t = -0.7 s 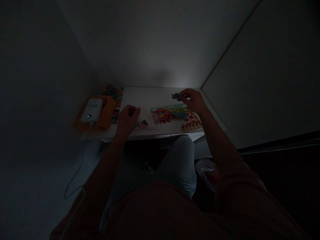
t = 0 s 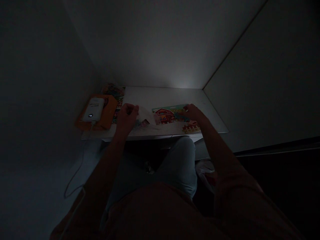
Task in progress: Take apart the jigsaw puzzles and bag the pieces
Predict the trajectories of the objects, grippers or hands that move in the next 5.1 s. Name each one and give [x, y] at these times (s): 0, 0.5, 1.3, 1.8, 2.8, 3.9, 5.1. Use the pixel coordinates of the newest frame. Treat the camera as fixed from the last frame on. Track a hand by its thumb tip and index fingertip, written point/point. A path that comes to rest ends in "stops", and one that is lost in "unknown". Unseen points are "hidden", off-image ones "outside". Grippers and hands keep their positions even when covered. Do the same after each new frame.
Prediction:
clear plastic bag: [143, 119] [143, 119] [145, 119] [145, 120] [144, 121] [145, 120] [138, 111]
left hand: [139, 104]/[134, 110] [139, 106]/[135, 110] [140, 106]/[136, 110] [140, 107]/[136, 111] [141, 108]/[137, 112] [142, 108]/[138, 113] [123, 84]/[119, 90]

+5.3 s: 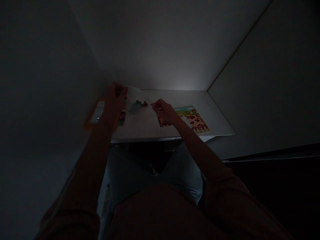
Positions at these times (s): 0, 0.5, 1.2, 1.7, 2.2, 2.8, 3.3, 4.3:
clear plastic bag: [138, 103] [138, 113] stops
farm jigsaw puzzle: [186, 119] [180, 121] [174, 115] [175, 116] [178, 116] [174, 114] [172, 116] [170, 115]
left hand: [129, 87]/[123, 92] [167, 136]/[168, 129] [177, 138]/[182, 128] [178, 127]/[179, 127] [179, 107]/[179, 108] [185, 130]/[185, 120] [187, 138]/[193, 129] [186, 135]/[186, 121]
right hand: [151, 108]/[153, 109] [193, 136]/[194, 126] [184, 137]/[183, 128] [190, 128]/[188, 126] [199, 113]/[200, 109] [190, 116]/[192, 112] [190, 114]/[192, 116] [189, 114]/[190, 118]

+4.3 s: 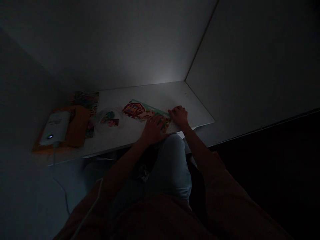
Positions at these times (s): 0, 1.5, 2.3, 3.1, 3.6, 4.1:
farm jigsaw puzzle: [148, 114] [146, 118] [147, 119] [145, 121] [146, 114] [141, 106]
left hand: [168, 133]/[166, 118] [160, 133]/[164, 129] [156, 137]/[154, 124] [149, 137]/[154, 132] [145, 116]/[146, 115] [133, 94]/[134, 94]
right hand: [169, 110]/[170, 113] [169, 110]/[171, 113] [167, 112]/[167, 113] [164, 137]/[158, 132] [154, 113]/[152, 113] [139, 91]/[140, 92]

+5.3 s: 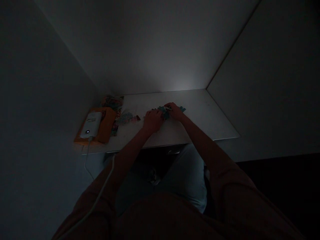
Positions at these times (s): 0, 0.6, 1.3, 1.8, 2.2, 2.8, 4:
farm jigsaw puzzle: [163, 113] [159, 116] [159, 117] [158, 119] [163, 117] [165, 117] [168, 118]
left hand: [162, 117]/[162, 114] [161, 128]/[162, 126] [165, 135]/[160, 122] [159, 128]/[146, 117] [163, 127]/[155, 114] [163, 125]/[157, 111] [168, 125]/[166, 113]
right hand: [167, 111]/[164, 106] [165, 115]/[164, 110] [164, 112]/[161, 107] [167, 120]/[172, 112] [174, 121]/[177, 115] [172, 115]/[173, 111] [168, 121]/[171, 114]

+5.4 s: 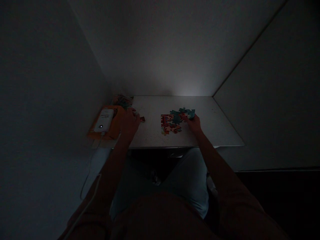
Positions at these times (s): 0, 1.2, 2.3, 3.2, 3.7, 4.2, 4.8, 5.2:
clear plastic bag: [138, 117] [139, 121] [141, 125] stops
farm jigsaw puzzle: [173, 122] [169, 122] [169, 122] [171, 124] [169, 125] [169, 125] [165, 125] [167, 123]
left hand: [137, 115]/[136, 113] [129, 118]/[126, 123] [143, 141]/[132, 125] [148, 148]/[138, 124] [147, 146]/[138, 124] [148, 148]/[139, 125] [146, 141]/[134, 123] [146, 141]/[134, 123]
right hand: [182, 115]/[185, 117] [155, 134]/[156, 129] [152, 133]/[152, 127] [172, 130]/[178, 125] [173, 135]/[179, 125] [170, 131]/[172, 123] [161, 121]/[162, 118] [166, 119]/[175, 114]

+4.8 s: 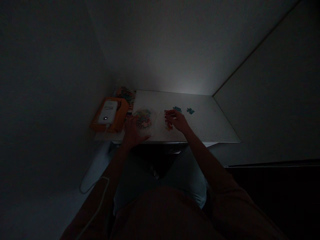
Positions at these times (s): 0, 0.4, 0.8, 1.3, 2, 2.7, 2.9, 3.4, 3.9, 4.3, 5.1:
farm jigsaw puzzle: [170, 120] [170, 119] [169, 119] [168, 119] [169, 121] [168, 120] [168, 120] [170, 119] [173, 116] [171, 117] [167, 106]
teal-backed puzzle piece: [177, 109] [177, 109] [172, 108] [163, 109] stops
right hand: [166, 116]/[166, 114] [168, 115]/[177, 111] [169, 115]/[175, 109] [167, 112]/[169, 108] [166, 112]/[167, 108] [167, 119]/[168, 112] [167, 123]/[167, 118] [168, 123]/[170, 115] [172, 121]/[174, 115] [169, 122]/[172, 117] [163, 112]/[164, 105]

